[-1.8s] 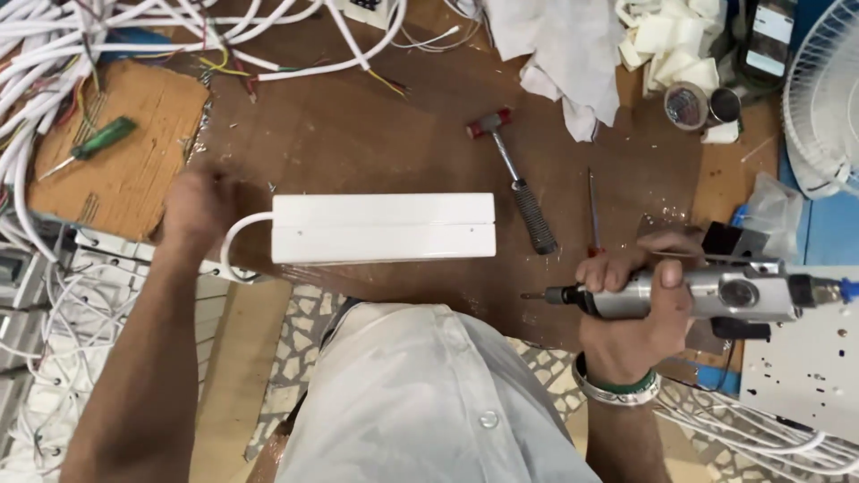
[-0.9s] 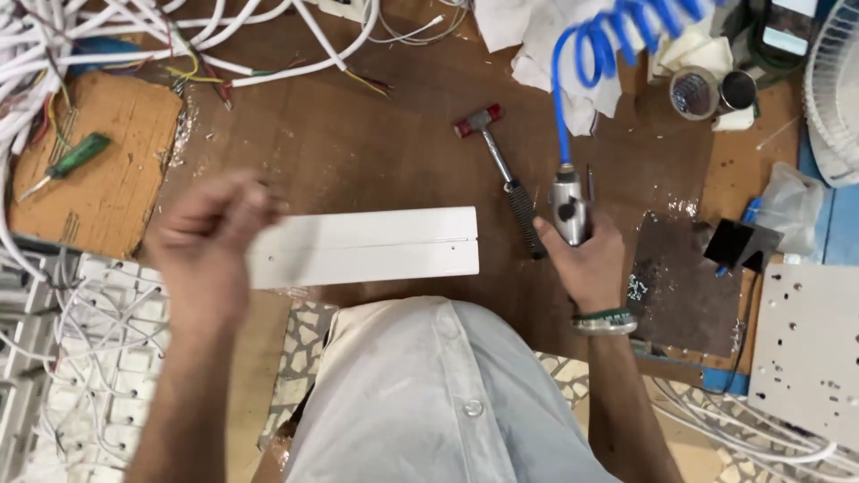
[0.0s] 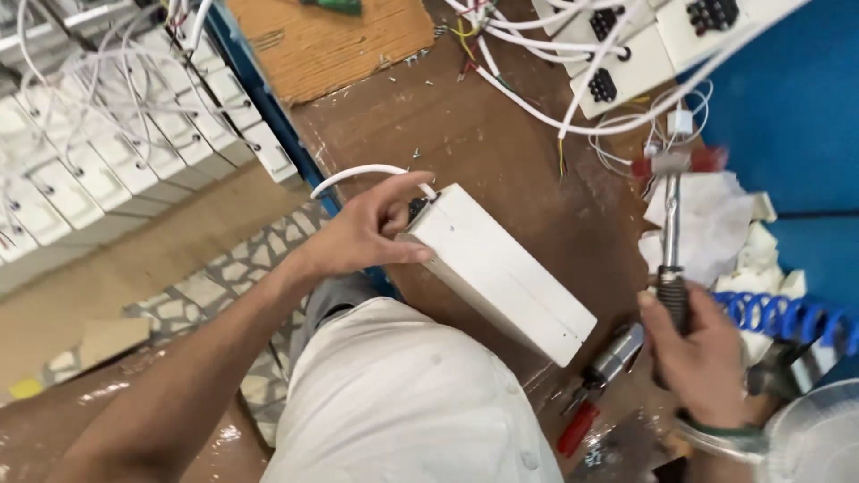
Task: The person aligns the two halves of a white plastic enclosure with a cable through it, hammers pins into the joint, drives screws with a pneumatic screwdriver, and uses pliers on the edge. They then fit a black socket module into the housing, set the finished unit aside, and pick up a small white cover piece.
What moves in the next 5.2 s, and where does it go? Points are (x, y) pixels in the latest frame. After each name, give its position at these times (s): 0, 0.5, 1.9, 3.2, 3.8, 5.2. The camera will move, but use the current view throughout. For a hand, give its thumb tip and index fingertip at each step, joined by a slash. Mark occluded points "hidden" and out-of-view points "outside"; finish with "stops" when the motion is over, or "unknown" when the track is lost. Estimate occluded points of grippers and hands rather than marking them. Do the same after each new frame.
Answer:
white enclosure with cable: (499, 275) (520, 280) (525, 282) (527, 294) (522, 278) (544, 294)
red-tipped hammer with black grip: (671, 255) (536, 153) (544, 189) (557, 220) (708, 301) (633, 318)
left hand: (425, 258)/(435, 182) (444, 275)/(467, 215) (452, 276)/(467, 227) (458, 278)/(476, 232) (482, 226)/(501, 206) (577, 265)/(599, 261)
right hand: (641, 303)/(647, 302) (624, 200)/(558, 147) (614, 204)/(566, 166) (633, 247)/(595, 203) (700, 370)/(739, 349) (650, 346)/(617, 303)

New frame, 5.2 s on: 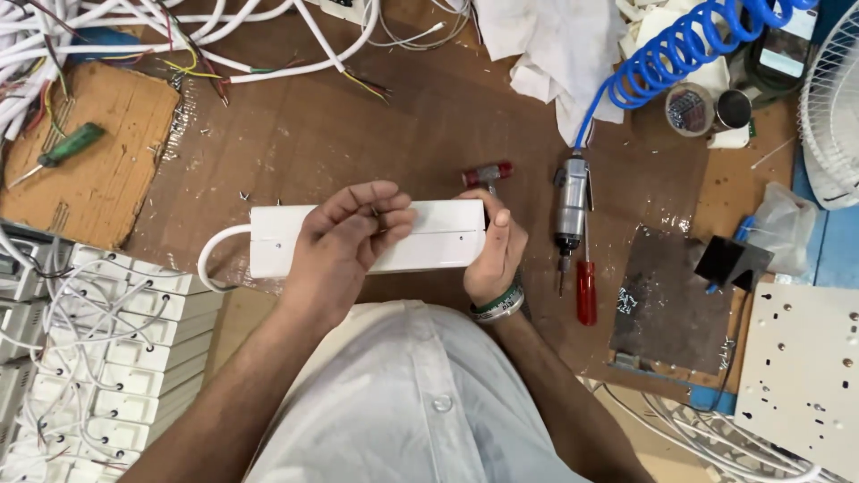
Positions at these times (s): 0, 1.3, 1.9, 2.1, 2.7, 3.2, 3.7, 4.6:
white enclosure with cable: (403, 247) (375, 239) (405, 239) stops
red-tipped hammer with black grip: (491, 188) (491, 188) (502, 230) (549, 254) (546, 347) (558, 365) (559, 359) (600, 375)
green-handled screwdriver: (59, 152) (59, 152) (59, 152) (59, 152) (462, 162) (540, 198) (525, 263) (535, 253)
left hand: (371, 216)/(395, 187) (403, 229)/(409, 220) (150, 220)/(151, 209) (101, 172)/(87, 145) (485, 182)/(477, 173) (573, 222)/(537, 229) (564, 259)/(518, 259) (569, 257)/(539, 272)
right hand: (511, 211)/(459, 196) (499, 227)/(466, 198) (501, 267)/(515, 251) (521, 288)/(525, 293) (519, 354)/(502, 385) (526, 368)/(505, 400) (524, 363)/(504, 396) (588, 438)/(582, 438)

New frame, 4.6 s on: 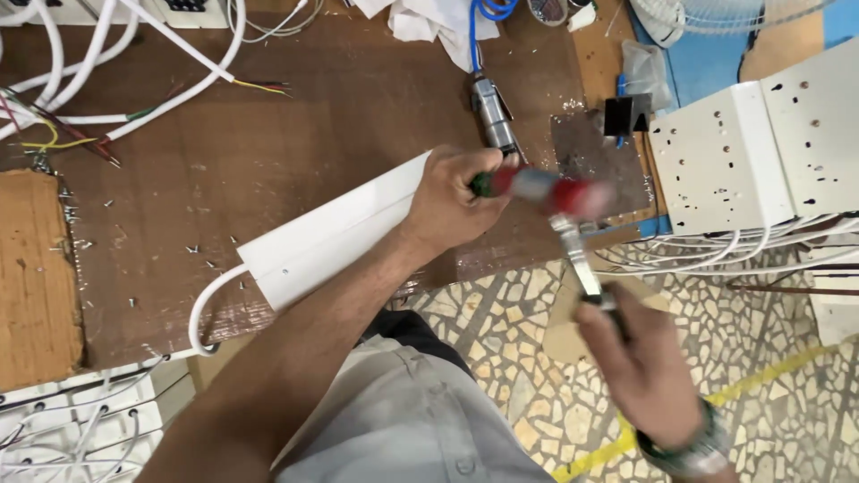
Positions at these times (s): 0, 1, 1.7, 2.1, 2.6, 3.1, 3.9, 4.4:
white enclosure with cable: (346, 225) (346, 225) (362, 227) (374, 242) (358, 270) (332, 278) (370, 242) (370, 242)
silver pneumatic screwdriver with blue hose: (493, 118) (493, 118) (493, 118) (493, 118) (493, 118) (493, 118) (499, 139) (551, 148)
red-tipped hammer with black grip: (580, 266) (598, 220) (482, 203) stops
green-handled screwdriver: (482, 185) (494, 193) (293, 109) (320, 195) stops
left hand: (515, 175)/(495, 200) (523, 176)/(486, 205) (315, 118)/(289, 123) (203, 133)/(181, 110) (141, 366)/(142, 354) (134, 352)/(131, 355) (386, 241)/(387, 221) (457, 245)/(461, 233)
right hand: (592, 322)/(586, 325) (588, 262)/(576, 275) (464, 165)/(425, 150) (455, 183)/(424, 173) (452, 202)/(423, 192) (443, 196)/(414, 184) (495, 171)/(521, 147) (551, 170)/(533, 152)

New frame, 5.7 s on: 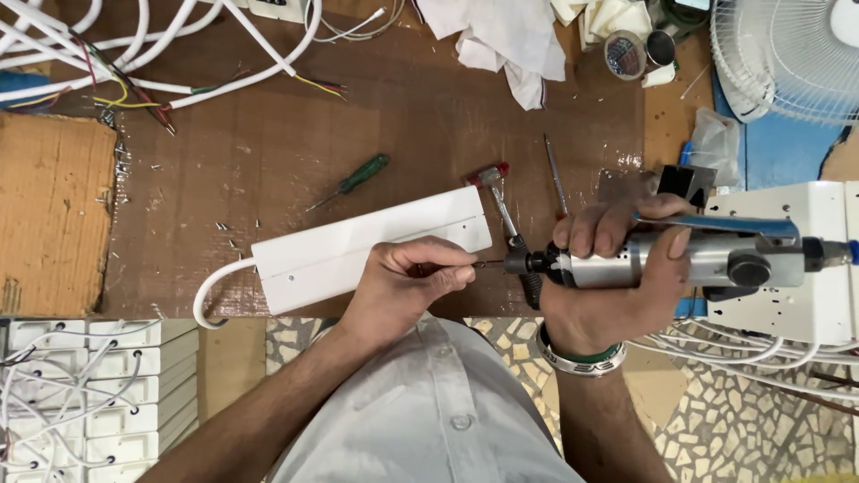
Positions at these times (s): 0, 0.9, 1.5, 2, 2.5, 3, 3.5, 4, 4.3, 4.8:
white enclosure with cable: (365, 244) (354, 250) (358, 258) (357, 261) (354, 237) (364, 219) (362, 223) (362, 227) (357, 234) (362, 249)
silver pneumatic screwdriver with blue hose: (671, 259) (671, 245) (634, 237) (607, 277) (579, 285) (558, 278) (563, 284) (568, 280) (598, 279) (632, 258)
left hand: (465, 280)/(472, 266) (469, 258)/(454, 191) (470, 257)/(443, 190) (468, 257)/(444, 197) (463, 258)/(441, 206) (465, 251)/(439, 188) (462, 246)/(441, 189) (466, 250)/(439, 190) (466, 243)/(439, 197) (462, 252)/(442, 202)
right hand: (680, 236)/(655, 218) (632, 215)/(620, 200) (571, 215)/(572, 197) (522, 242)/(522, 225) (499, 243)/(503, 229) (496, 234)/(510, 211) (502, 236)/(518, 215) (498, 232)/(517, 206) (507, 224)/(525, 205) (516, 212)/(533, 198)

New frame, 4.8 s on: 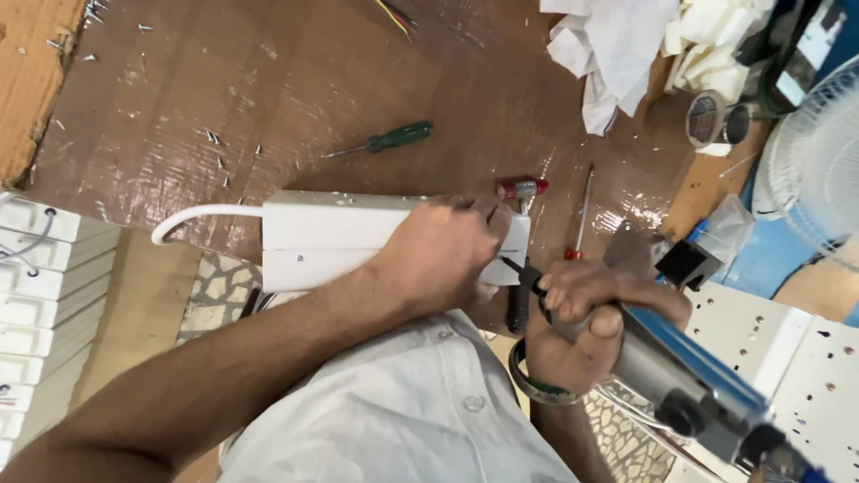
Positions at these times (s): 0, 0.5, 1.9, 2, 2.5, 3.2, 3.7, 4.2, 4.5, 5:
white enclosure with cable: (378, 239) (385, 240) (359, 271) (359, 271) (366, 282) (340, 267) (355, 257) (349, 268) (352, 257) (373, 241)
silver pneumatic screwdriver with blue hose: (658, 365) (686, 325) (532, 250) (531, 250) (550, 228) stops
green-handled screwdriver: (384, 140) (384, 140) (384, 140) (384, 140) (384, 140) (384, 140) (384, 140) (384, 140) (356, 124) (165, 27)
bunch of small loose screws: (223, 153) (223, 153) hidden hidden hidden hidden hidden (109, 189) (137, 163) (137, 163)
left hand: (482, 281)/(485, 219) (484, 278)/(479, 244) (280, 357)/(207, 325) (283, 362)/(225, 325) (127, 365)/(156, 325) (229, 227)/(221, 170) (174, 176)/(171, 167) (245, 156)/(232, 137) (313, 145)/(299, 142) (221, 166)/(214, 124)
right hand: (605, 313)/(628, 301) (624, 281)/(661, 265) (512, 287)/(554, 256) (518, 288)/(553, 255) (495, 260)/(481, 224) (484, 265)/(470, 232) (498, 256)/(478, 228) (489, 259)/(472, 229) (491, 251)/(474, 219) (507, 219)/(489, 189)

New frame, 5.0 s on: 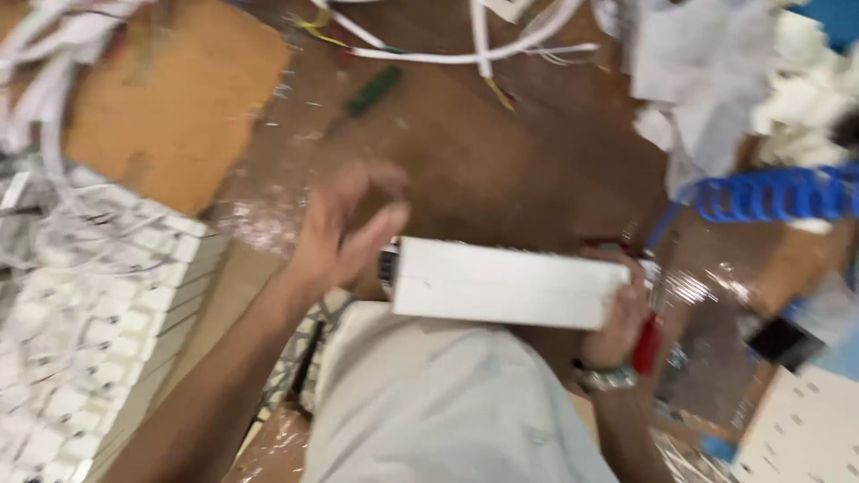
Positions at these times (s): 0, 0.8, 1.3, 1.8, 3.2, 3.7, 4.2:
white enclosure with cable: (507, 284) (498, 233) (524, 203) (523, 228) (466, 334) outside (163, 410)
left hand: (407, 213)/(403, 180) (410, 196)/(401, 204) (384, 197)/(397, 215) (386, 208)/(394, 219) (420, 409)/(393, 368) outside outside
right hand: (627, 275)/(603, 246) (580, 245)/(565, 250) (633, 240)/(598, 266) (627, 272)/(603, 275) (539, 320)/(543, 296) (446, 291)/(402, 379) (200, 258)/(139, 272)

